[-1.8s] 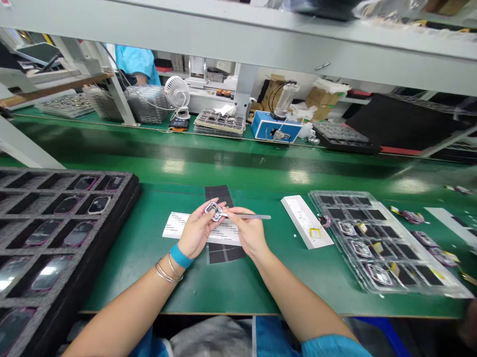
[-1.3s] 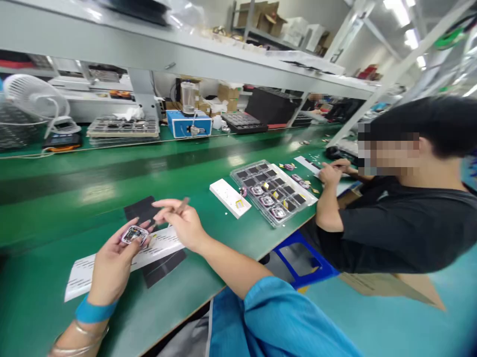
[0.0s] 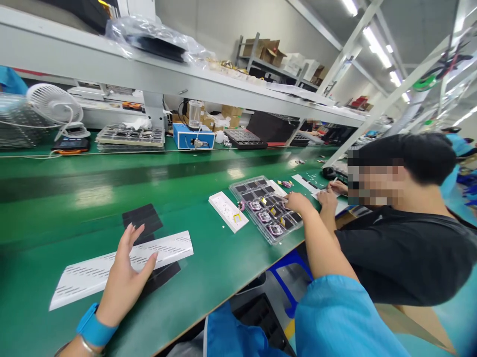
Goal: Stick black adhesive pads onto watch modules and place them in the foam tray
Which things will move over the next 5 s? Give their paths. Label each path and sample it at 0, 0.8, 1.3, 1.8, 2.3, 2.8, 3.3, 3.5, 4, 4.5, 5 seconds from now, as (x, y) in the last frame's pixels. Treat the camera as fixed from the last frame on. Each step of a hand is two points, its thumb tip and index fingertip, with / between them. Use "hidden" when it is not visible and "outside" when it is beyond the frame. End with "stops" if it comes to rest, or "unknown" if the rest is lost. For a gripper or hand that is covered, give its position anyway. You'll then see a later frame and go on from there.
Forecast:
purple watch module: hidden (165, 232) (144, 242) (147, 243) (145, 242) (145, 248) (144, 249) (145, 249) (146, 251) (151, 279) (145, 275)
metal tweezers: (257, 201) (177, 211) (168, 228) (162, 238) (162, 237) (173, 221) (187, 217) (189, 215) (187, 215) (177, 221) (161, 224)
left hand: (156, 252)/(133, 223) (150, 249)/(150, 226) (146, 246)/(149, 228) (149, 250)/(150, 232) (146, 249)/(149, 231) (144, 249)/(152, 232) (142, 250)/(150, 233) (141, 253)/(151, 235) (142, 251)/(153, 234) (154, 274)/(162, 255) (149, 269)/(150, 257)
right hand: (282, 204)/(279, 201) (167, 233)/(173, 220) (154, 237)/(153, 236) (155, 239)/(151, 242) (154, 239)/(148, 239) (157, 227)/(156, 229) (182, 205)/(174, 217) (183, 204)/(175, 214) (183, 204)/(176, 215) (166, 230)/(170, 226) (147, 239)/(153, 233)

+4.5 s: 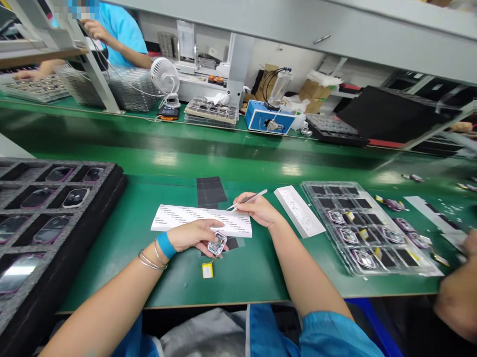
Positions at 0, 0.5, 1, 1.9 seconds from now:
purple watch module: (217, 243) (212, 237) (211, 237) (206, 202)
metal tweezers: (247, 200) (231, 198) (229, 198) (241, 204)
left hand: (223, 241)/(225, 226) (217, 234)/(216, 223) (219, 234)/(218, 223) (205, 201)/(208, 189)
right hand: (236, 206)/(238, 202) (218, 206)/(221, 203) (218, 206)/(217, 201) (225, 201)/(227, 197)

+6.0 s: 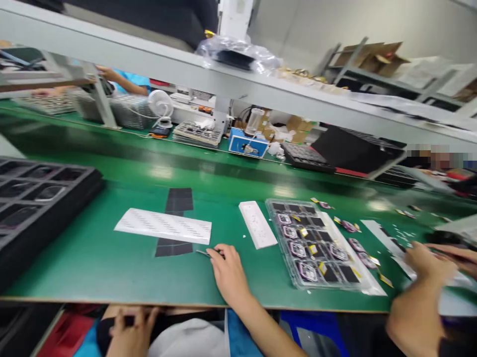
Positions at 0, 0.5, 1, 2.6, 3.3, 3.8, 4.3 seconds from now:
purple watch module: (325, 205) (325, 205) (325, 205) (325, 205) (313, 200) (306, 198) hidden
metal tweezers: (212, 254) (227, 245) (234, 242) (181, 245) (296, 182) (312, 192) hidden
long white adhesive strip sheet: (164, 226) (163, 228) (171, 219) (234, 227) stops
clear sheet of black pads: (177, 222) (177, 222) (177, 222) (189, 226) (180, 231) stops
clear sheet of black pads: hidden hidden hidden (162, 221) (151, 230) stops
left hand: (139, 332)/(156, 312) (161, 236)/(169, 208) (164, 232)/(169, 214) (157, 251)/(166, 226) (176, 237)/(179, 216) unknown
right hand: (216, 260)/(206, 251) (229, 248)/(226, 240) (226, 240)/(226, 239) (184, 248)/(182, 234) (294, 190)/(289, 186) (306, 199)/(309, 199) unknown

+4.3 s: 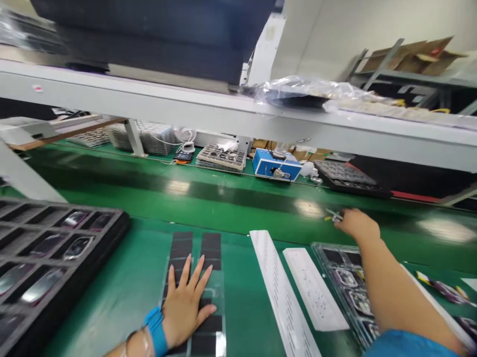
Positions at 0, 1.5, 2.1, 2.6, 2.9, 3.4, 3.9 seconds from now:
metal tweezers: hidden (246, 262) (251, 275) stops
left hand: (209, 302)/(212, 267) (198, 297)/(207, 272) (196, 315)/(202, 281) (197, 315)/(201, 282) (196, 314)/(202, 281) (198, 313)/(204, 280) (197, 306)/(204, 275)

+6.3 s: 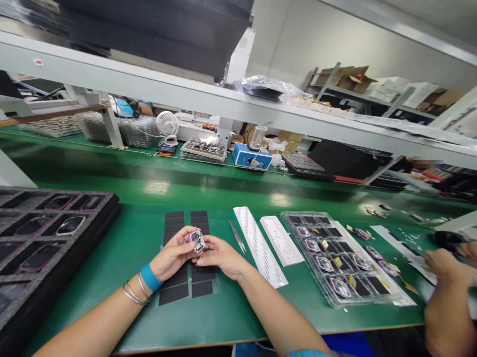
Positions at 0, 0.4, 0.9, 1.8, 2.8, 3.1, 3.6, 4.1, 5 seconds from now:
purple watch module: (197, 241) (199, 245) (200, 257) (193, 250) (194, 253) (193, 254) (193, 255) (193, 255) (197, 250)
black adhesive pad: hidden hidden hidden (204, 258) (203, 247) (196, 253) (195, 256) (194, 256) hidden
left hand: (196, 244)/(198, 233) (201, 244)/(202, 237) (206, 251)/(205, 247) (198, 245)/(198, 240) (202, 245)/(200, 242) (203, 246)/(202, 243) (203, 248)/(202, 245) (204, 248)/(202, 245) (204, 252)/(206, 242)
right hand: (199, 264)/(197, 240) (214, 238)/(214, 230) (205, 244)/(200, 238) (204, 262)/(202, 261) (204, 249)/(210, 249) (199, 254)/(206, 250) (200, 255)/(202, 250) (199, 256)/(199, 253) (204, 240)/(202, 240)

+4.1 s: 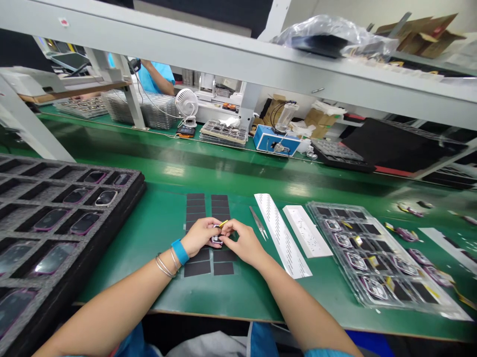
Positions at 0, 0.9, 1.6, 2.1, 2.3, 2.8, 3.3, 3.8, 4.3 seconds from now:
purple watch module: (216, 236) (220, 232) (220, 226) (223, 227) (224, 228) (223, 230) (223, 229) (208, 211) (208, 211)
left hand: (227, 231)/(225, 228) (228, 234)/(229, 225) (223, 223)/(227, 215) (227, 230)/(231, 221) (228, 231)/(232, 221) (230, 234)/(233, 227) (229, 232)/(232, 225) (216, 216)/(213, 197) (214, 217)/(212, 199)
right hand: (222, 238)/(222, 234) (227, 223)/(225, 222) (223, 230)/(219, 229) (221, 235)/(221, 218) (222, 236)/(222, 219) (220, 239)/(218, 218) (219, 238)/(218, 217) (229, 222)/(228, 214) (227, 227)/(223, 220)

